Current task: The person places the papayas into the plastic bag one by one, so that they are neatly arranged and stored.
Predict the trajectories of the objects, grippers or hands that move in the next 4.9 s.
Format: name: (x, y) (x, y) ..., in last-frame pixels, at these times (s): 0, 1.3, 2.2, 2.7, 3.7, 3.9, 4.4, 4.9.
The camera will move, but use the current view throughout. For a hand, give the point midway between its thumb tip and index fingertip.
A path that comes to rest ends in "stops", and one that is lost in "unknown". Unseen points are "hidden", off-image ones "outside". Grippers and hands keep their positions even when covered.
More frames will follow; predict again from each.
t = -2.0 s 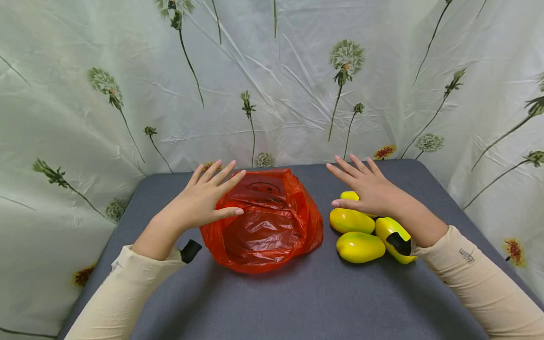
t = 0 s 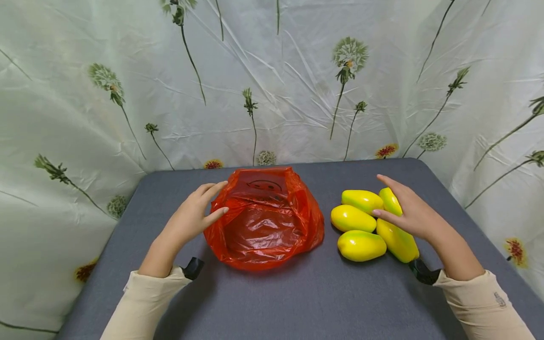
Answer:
yellow papaya: (398, 240) (397, 238) (396, 224) (376, 210) (289, 200) (273, 205) (251, 211) (244, 221)
left hand: (223, 198) (216, 202) (214, 201) stops
right hand: (374, 194) (399, 234) (401, 221) (381, 209) (292, 199) (274, 203) (249, 208) (241, 217)

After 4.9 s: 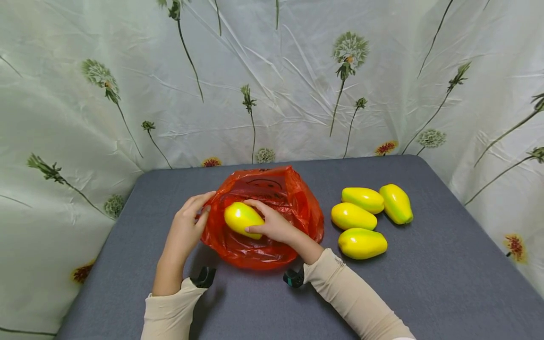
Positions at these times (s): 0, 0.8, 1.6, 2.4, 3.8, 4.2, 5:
yellow papaya: (244, 220) (244, 230) stops
yellow papaya: (362, 244) (362, 244) (362, 244) (362, 244) (362, 245) (364, 245) (364, 229)
right hand: (241, 215) (241, 220) (258, 208) (315, 206) (368, 237) (368, 242) (370, 229)

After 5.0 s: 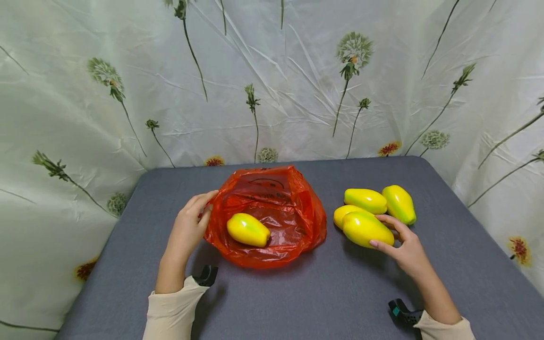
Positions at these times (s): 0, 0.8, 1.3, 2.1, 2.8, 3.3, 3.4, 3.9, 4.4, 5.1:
yellow papaya: (367, 230) (325, 196) (283, 191) (253, 202) stops
right hand: (374, 230) (331, 194) (285, 190) (252, 198) (255, 201) (256, 204) (256, 204) (253, 202) (259, 197) (302, 189)

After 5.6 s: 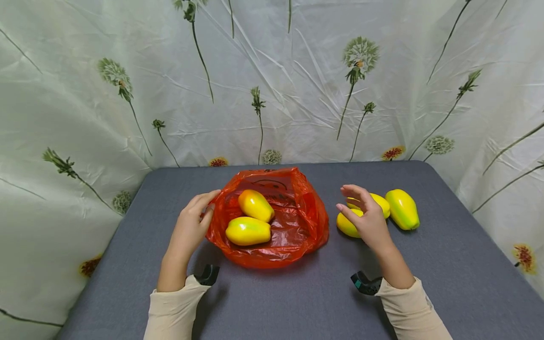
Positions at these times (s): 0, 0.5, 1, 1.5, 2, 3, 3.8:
yellow papaya: (350, 223) (350, 223) (358, 223) (361, 219) (360, 218) (334, 194) (268, 200)
right hand: (340, 198) (361, 206) (365, 217) (365, 221) (365, 219) (342, 198) (275, 202)

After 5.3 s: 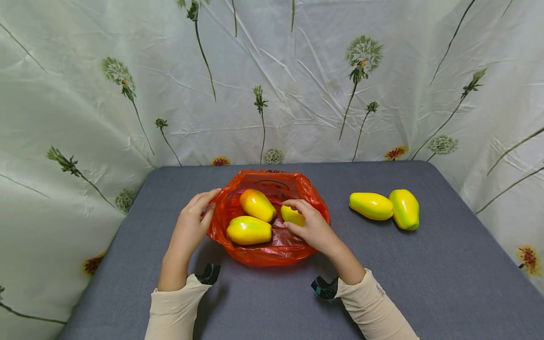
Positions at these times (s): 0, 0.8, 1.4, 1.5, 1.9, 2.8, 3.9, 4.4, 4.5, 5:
yellow papaya: (371, 206) (371, 206) (371, 206) (371, 206) (371, 206) (370, 204) (358, 188) (338, 185) (332, 185) (296, 195)
right hand: (281, 214) (290, 207) (332, 191) (340, 190) (365, 189) (375, 204) (365, 190) (344, 188) (339, 189) (304, 199)

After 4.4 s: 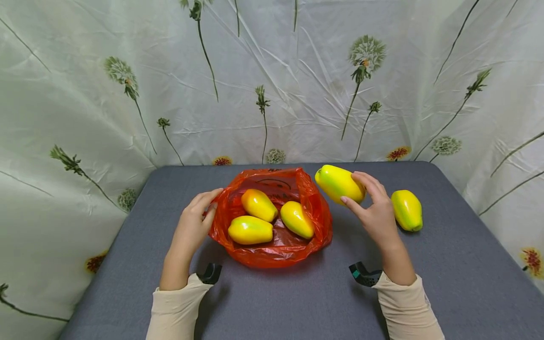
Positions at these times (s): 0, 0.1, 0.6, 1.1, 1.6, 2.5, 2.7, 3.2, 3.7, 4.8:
yellow papaya: (340, 185) (334, 185) (298, 195) (272, 212) (276, 221) (288, 234) stops
right hand: (346, 188) (341, 189) (306, 199) (278, 213) (279, 219) (284, 224) (285, 221) (303, 208) (350, 192) (417, 202)

